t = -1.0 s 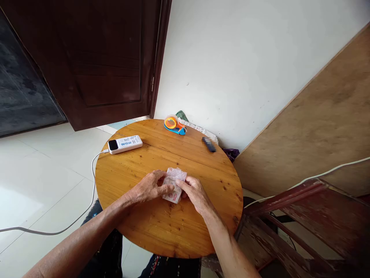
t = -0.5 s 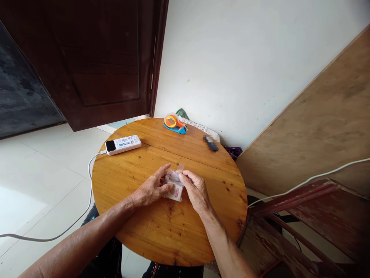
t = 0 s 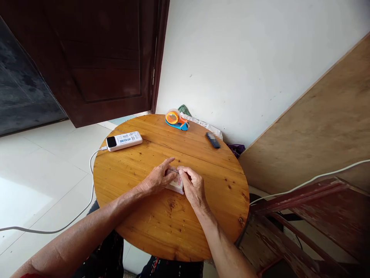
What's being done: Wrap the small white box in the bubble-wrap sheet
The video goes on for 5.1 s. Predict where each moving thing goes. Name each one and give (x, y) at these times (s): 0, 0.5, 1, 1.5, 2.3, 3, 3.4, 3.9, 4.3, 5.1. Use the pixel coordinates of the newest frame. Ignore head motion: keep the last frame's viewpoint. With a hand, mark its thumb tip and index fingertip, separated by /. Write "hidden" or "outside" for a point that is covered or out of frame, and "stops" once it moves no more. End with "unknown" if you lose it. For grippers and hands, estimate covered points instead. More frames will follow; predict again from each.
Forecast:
small white box in bubble wrap: (176, 182) (175, 183) (174, 184) (175, 182) (175, 180) (175, 181) (174, 181) (173, 184) (168, 184) (169, 183)
left hand: (174, 174)/(174, 159) (175, 174)/(175, 167) (175, 175)/(174, 175) (174, 175)/(174, 174) (176, 174)/(176, 167) (177, 176)/(177, 166) (177, 174)/(178, 164) (175, 174)/(178, 166) stops
right hand: (181, 170)/(175, 172) (181, 176)/(174, 174) (181, 182)/(173, 178) (191, 179)/(186, 179) (184, 181)/(185, 166) (184, 172)/(182, 168) (179, 170)/(177, 173) (176, 188)/(175, 176) (174, 187)/(171, 176) (173, 189)/(171, 181)

